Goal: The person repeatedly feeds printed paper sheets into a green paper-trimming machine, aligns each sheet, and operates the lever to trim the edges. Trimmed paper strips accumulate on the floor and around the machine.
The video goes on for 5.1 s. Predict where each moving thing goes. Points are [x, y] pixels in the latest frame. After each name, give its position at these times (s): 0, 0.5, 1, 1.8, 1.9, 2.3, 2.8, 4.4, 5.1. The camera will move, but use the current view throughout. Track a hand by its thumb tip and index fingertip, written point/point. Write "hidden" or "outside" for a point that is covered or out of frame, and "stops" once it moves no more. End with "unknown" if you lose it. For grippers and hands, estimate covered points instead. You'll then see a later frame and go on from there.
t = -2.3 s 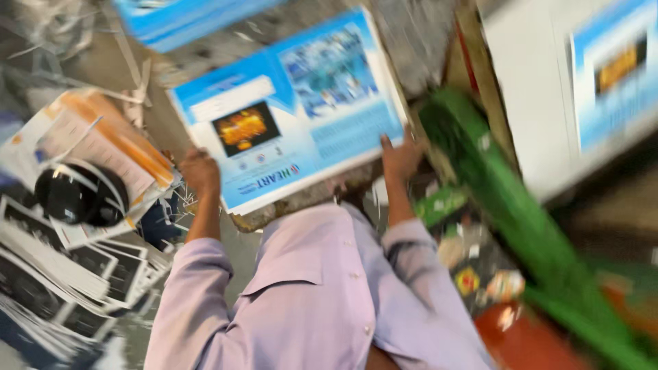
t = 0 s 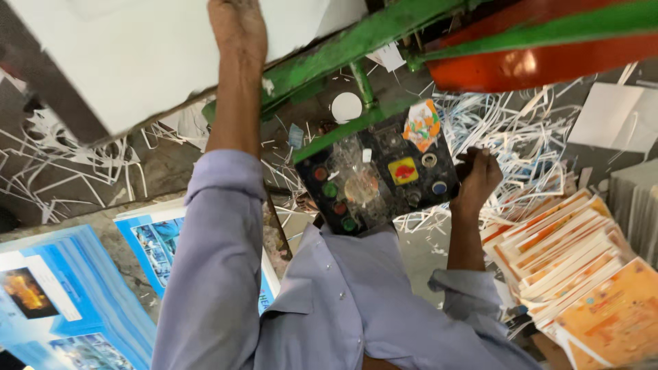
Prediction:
blue printed hospital sheet: hidden hidden [192, 279] [208, 296] [206, 294] [202, 291] [200, 270] [200, 270] hidden
blue printed hospital sheet: hidden hidden hidden [165, 50] [165, 50] hidden hidden [171, 12] [187, 327]
right hand: [488, 147]/[470, 150] [489, 146]/[488, 141] [253, 209]/[259, 200] [230, 221]/[211, 189] [229, 217]/[209, 191] [227, 219]/[208, 190] [343, 178]/[348, 165] [455, 138]/[457, 124] [225, 213]/[225, 170]

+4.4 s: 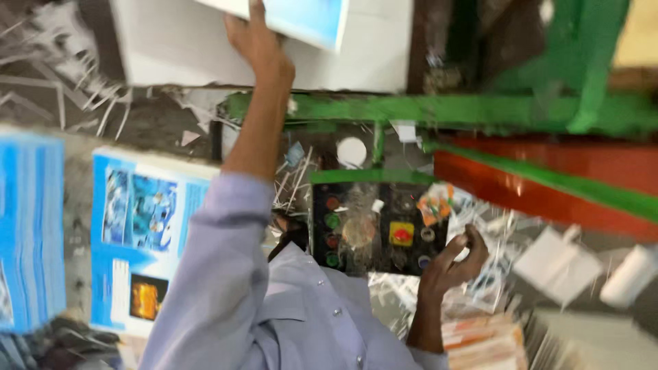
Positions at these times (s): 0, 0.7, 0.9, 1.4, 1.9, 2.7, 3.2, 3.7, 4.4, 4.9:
blue printed hospital sheet: [288, 18] [120, 298] [137, 289] [139, 279] [145, 264] [144, 241] stops
left hand: [240, 8]/outside [111, 363]/[99, 358] [146, 343]/[137, 343] [152, 328]/[129, 338] [164, 326]/[144, 330] [243, 210]/[239, 199] [412, 120]/[415, 92] outside/[282, 8] [159, 248]/[155, 244] [136, 244]/[112, 243]
right hand: [460, 233]/[464, 221] [222, 202]/[243, 163] [204, 208]/[214, 168] [205, 198]/[197, 172] [212, 194]/[199, 167] [481, 247]/[477, 240] [471, 235]/[450, 235] [467, 236]/[449, 241] [468, 224]/[454, 232] [471, 221]/[463, 225]

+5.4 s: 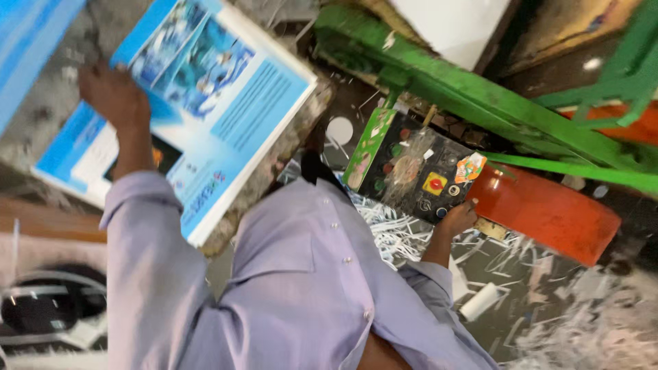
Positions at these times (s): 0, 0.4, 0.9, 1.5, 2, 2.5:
left hand: [121, 59]/[91, 51] [123, 61]/[84, 48] [138, 69]/[103, 62] [405, 111]/[413, 101] unknown
right hand: [483, 192]/[470, 198] [480, 193]/[468, 195] [483, 195]/[463, 204] [478, 204]/[459, 207] [475, 207]/[452, 212] [488, 201]/[482, 201]

